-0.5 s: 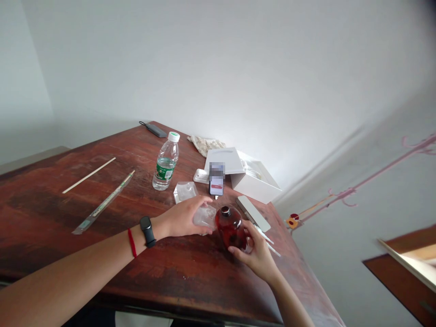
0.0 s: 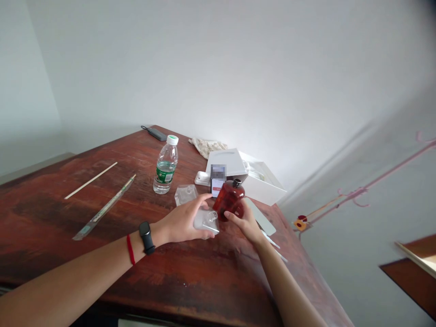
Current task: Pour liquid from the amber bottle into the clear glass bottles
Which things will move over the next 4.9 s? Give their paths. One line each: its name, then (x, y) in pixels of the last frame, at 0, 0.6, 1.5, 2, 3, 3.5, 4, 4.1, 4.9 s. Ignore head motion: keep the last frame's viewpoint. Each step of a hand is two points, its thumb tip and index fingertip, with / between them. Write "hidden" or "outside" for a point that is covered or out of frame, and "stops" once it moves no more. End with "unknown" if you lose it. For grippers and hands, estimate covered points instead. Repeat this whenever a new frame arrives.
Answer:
amber bottle: (229, 201) (228, 211) (210, 227) (210, 227) (210, 227) (210, 227) (210, 227) (210, 227) (210, 223)
square clear glass bottle: (206, 221) (209, 205) (200, 193) (199, 190) (210, 186) (227, 193) (242, 193) (242, 194) (248, 196)
left hand: (214, 239)/(214, 197) (216, 221)/(202, 181) (203, 207)/(192, 177) (204, 202)/(191, 173) (218, 194)/(208, 170) (227, 181)/(220, 173) (193, 186)/(213, 196) (198, 192)/(218, 202) (217, 240)/(221, 214)
right hand: (225, 213)/(228, 200) (219, 229)/(221, 202) (212, 279)/(203, 219) (205, 213)/(208, 184) (213, 207)/(212, 182) (228, 206)/(227, 184) (248, 200)/(238, 191) (250, 200)/(239, 189) (259, 199)/(249, 190)

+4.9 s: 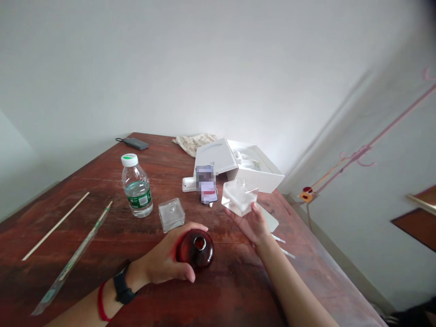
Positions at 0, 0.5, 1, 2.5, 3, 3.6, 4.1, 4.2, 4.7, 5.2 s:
left hand: (197, 285)/(208, 232) (203, 280)/(209, 230) (209, 285)/(208, 225) stops
right hand: (251, 201)/(240, 188) (248, 202)/(237, 186) (246, 198)/(236, 189) (250, 194)/(233, 191) (251, 194)/(233, 189) (252, 197)/(234, 189) (252, 199)/(231, 195) (252, 199)/(231, 195) (251, 198)/(232, 195) (251, 197)/(235, 196)

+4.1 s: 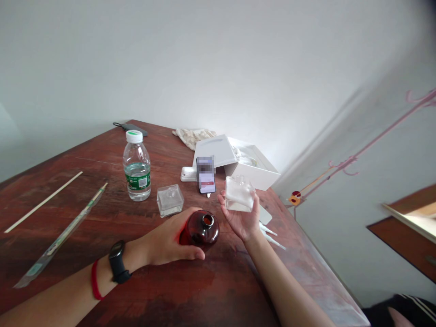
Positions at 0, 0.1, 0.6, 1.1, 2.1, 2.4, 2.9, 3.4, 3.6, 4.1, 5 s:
amber bottle: (200, 230) (201, 230) (201, 230) (200, 230) (196, 219) (194, 217) (194, 217) (190, 220) (190, 221) (189, 220) (195, 217)
square clear glass bottle: (239, 194) (240, 194) (239, 195) (236, 194) (235, 193) (236, 192) (232, 192) (229, 194) (227, 195) (224, 196) (224, 201)
left hand: (209, 261)/(210, 218) (210, 261)/(210, 219) (209, 261)/(210, 221) (209, 260)/(210, 220) (207, 239)/(206, 207) (207, 236)/(200, 204) (207, 233)/(201, 203) (203, 226)/(200, 204) (203, 221)/(199, 205) (199, 218)/(192, 201) (203, 222)/(197, 201)
right hand: (251, 190)/(231, 186) (251, 190)/(230, 186) (250, 189)/(231, 186) (251, 188)/(235, 187) (251, 188)/(233, 184) (252, 188)/(232, 182) (244, 189)/(231, 182) (241, 197)/(231, 185) (238, 202)/(230, 186) (236, 205)/(221, 187) (236, 208)/(222, 182)

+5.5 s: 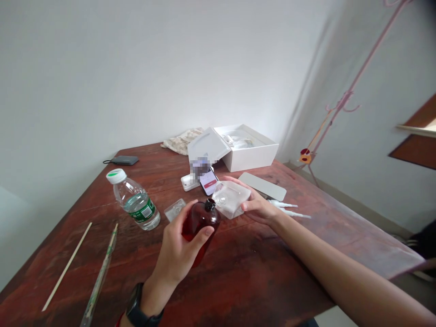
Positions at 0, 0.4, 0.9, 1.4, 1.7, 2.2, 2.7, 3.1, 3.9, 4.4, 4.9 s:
left hand: (211, 224)/(199, 204) (214, 228)/(200, 205) (219, 234)/(202, 208) stops
right hand: (241, 209)/(223, 179) (241, 206)/(225, 178) (242, 211)/(225, 179) (243, 211)/(229, 182) (242, 211)/(228, 177) (240, 209)/(231, 170) (240, 209)/(231, 170) (242, 206)/(233, 171) (242, 207)/(234, 173) (242, 208)/(237, 180) (242, 208)/(238, 179)

